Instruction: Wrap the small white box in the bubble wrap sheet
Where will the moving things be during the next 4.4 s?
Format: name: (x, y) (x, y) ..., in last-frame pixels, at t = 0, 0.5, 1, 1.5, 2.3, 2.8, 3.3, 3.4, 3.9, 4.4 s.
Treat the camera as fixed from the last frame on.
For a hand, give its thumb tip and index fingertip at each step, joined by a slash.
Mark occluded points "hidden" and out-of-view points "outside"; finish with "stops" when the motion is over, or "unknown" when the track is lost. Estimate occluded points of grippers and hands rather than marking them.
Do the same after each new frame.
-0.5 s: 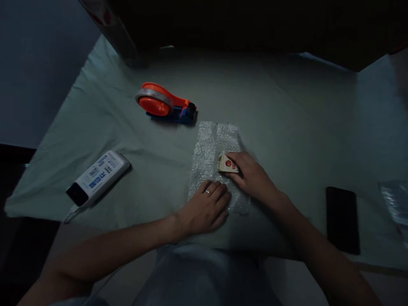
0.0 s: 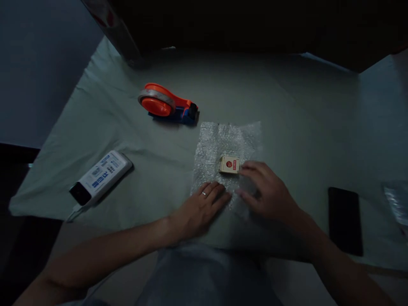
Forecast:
clear bubble wrap sheet: (226, 167) (229, 154) (229, 151) (226, 150) (230, 148) (234, 147) (230, 149) (229, 149) (232, 149) (240, 148)
left hand: (213, 211)/(230, 195) (219, 178)/(220, 179) (219, 155)/(218, 159) (205, 148)/(200, 147) (206, 160)/(200, 145) (216, 161)/(214, 141) (208, 151)/(203, 153) (209, 154)/(202, 157) (206, 160)/(203, 158) (226, 155)/(222, 136)
right hand: (234, 193)/(235, 172) (252, 184)/(248, 185) (252, 168)/(251, 152) (231, 175)/(223, 165) (225, 175)/(219, 162) (225, 175)/(218, 161) (225, 175)/(217, 160) (226, 176)/(218, 160) (223, 175)/(217, 162) (227, 181)/(223, 166)

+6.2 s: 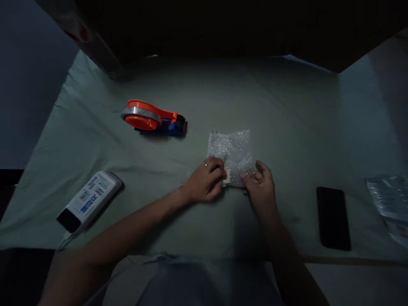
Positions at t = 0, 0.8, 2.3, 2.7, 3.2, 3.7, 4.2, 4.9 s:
small white box with red logo: (226, 177) hidden hidden hidden hidden (220, 169) (222, 157) (222, 143)
clear bubble wrap sheet: (231, 158) (220, 154) (220, 163) (219, 162) (220, 164) (219, 160) (221, 153) (221, 143)
left hand: (220, 184)/(227, 179) (220, 184)/(225, 176) (212, 174)/(219, 168) (213, 171)/(224, 163) (215, 169)/(225, 159) (216, 167)/(220, 155) (219, 161)/(217, 149) (218, 147)/(219, 133)
right hand: (243, 174)/(255, 163) (230, 177)/(223, 173) (229, 192)/(221, 187) (226, 186)/(220, 183) (226, 188)/(221, 183) (224, 168)/(220, 161) (221, 163)/(219, 149) (226, 141)/(223, 134)

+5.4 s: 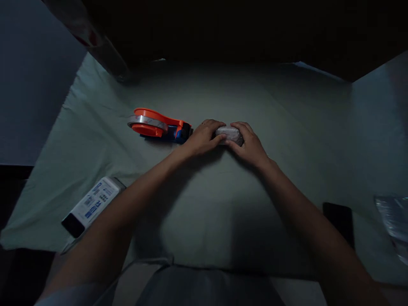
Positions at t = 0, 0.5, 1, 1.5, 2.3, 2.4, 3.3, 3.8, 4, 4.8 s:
small white box with red logo: (228, 135) (227, 155) (226, 181) (229, 189) (217, 179) (218, 181) (224, 199) (222, 186) (222, 184) (220, 183)
clear bubble wrap sheet: (228, 135) (228, 153) (227, 177) (229, 186) (216, 178) (217, 180) (224, 197) (227, 179) (228, 169) (217, 173)
left hand: (224, 136)/(225, 126) (224, 165)/(214, 130) (225, 193)/(219, 166) (229, 202)/(222, 175) (225, 188)/(215, 173) unknown

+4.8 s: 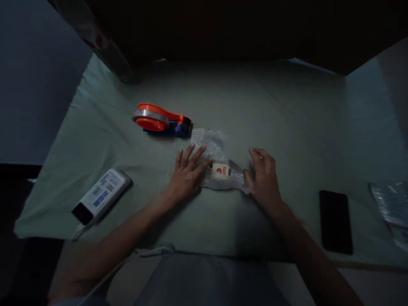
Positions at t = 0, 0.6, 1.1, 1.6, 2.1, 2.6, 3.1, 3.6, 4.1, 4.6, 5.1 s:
small white box with red logo: (221, 171) (221, 171) (221, 171) (221, 171) (231, 164) (271, 174) (225, 174) stops
clear bubble wrap sheet: (217, 163) (217, 168) (219, 172) (216, 168) (219, 170) (219, 169) (218, 168) (219, 166) (219, 171) (220, 170) (221, 159)
left hand: (195, 175)/(208, 163) (210, 186)/(215, 189) (205, 204)/(212, 202) (217, 201)/(216, 202) (229, 219)/(240, 200) (230, 216)/(240, 198) (231, 215)/(240, 197) (229, 213)/(239, 207) (205, 214)/(222, 200) (209, 208)/(219, 199) (215, 178)/(215, 177)
right hand: (248, 169)/(249, 151) (246, 173)/(238, 153) (235, 190)/(244, 191) (233, 185)/(230, 168) (234, 174)/(235, 160) (264, 181)/(278, 166) (231, 181)/(228, 164) (226, 182)/(222, 167) (230, 200)/(233, 185) (234, 210)/(229, 198) (243, 178)/(239, 182)

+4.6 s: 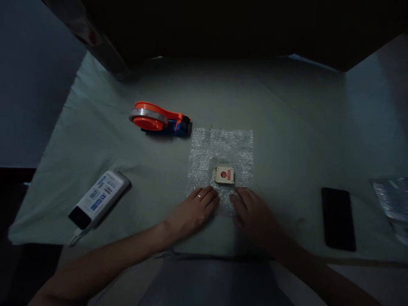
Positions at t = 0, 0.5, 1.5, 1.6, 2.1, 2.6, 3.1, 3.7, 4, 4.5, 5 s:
clear bubble wrap sheet: (221, 169) (223, 158) (223, 157) (220, 158) (223, 156) (232, 153) (232, 156) (233, 154) (234, 158) (230, 162) (225, 156)
left hand: (211, 209)/(221, 199) (217, 177)/(216, 176) (196, 170)/(193, 176) (196, 169)/(192, 172) (199, 169)/(194, 173) (219, 165)/(218, 161) (221, 163)/(223, 158) (226, 185)/(230, 180) stops
right hand: (236, 209)/(231, 198) (245, 177)/(242, 181) (225, 189)/(217, 176) (224, 189)/(216, 176) (222, 188)/(214, 174) (221, 193)/(217, 176) (235, 186)/(227, 172) (239, 187)/(228, 179) (262, 181)/(267, 168) (244, 175)/(249, 182) (233, 180)/(231, 177)

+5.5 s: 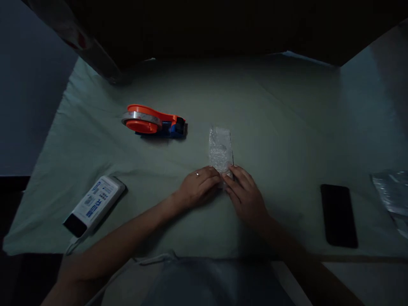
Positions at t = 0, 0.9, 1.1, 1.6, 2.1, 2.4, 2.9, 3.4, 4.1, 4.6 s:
small white box with red logo: hidden (225, 179) (227, 178) hidden hidden hidden hidden (227, 171) (221, 153) (218, 143)
clear bubble wrap sheet: (221, 156) (222, 160) (224, 160) (221, 159) (221, 157) (222, 158) (219, 156) (219, 153) (220, 149) (217, 141)
left hand: (217, 186)/(225, 180) (219, 184)/(223, 179) (219, 183)/(230, 177) (224, 184)/(231, 178) (223, 185)/(231, 179) (223, 185)/(230, 182) (221, 186)/(230, 180) (222, 177)/(230, 170) (225, 157)/(222, 140) (215, 138)/(215, 140)
right hand: (230, 188)/(221, 176) (232, 181)/(236, 168) (242, 176)/(245, 177) (232, 170)/(239, 164) (236, 180)/(233, 157) (241, 161)/(235, 154) (226, 161)/(216, 153) (231, 167)/(221, 156) (223, 157)/(219, 144) (219, 149)/(217, 136)

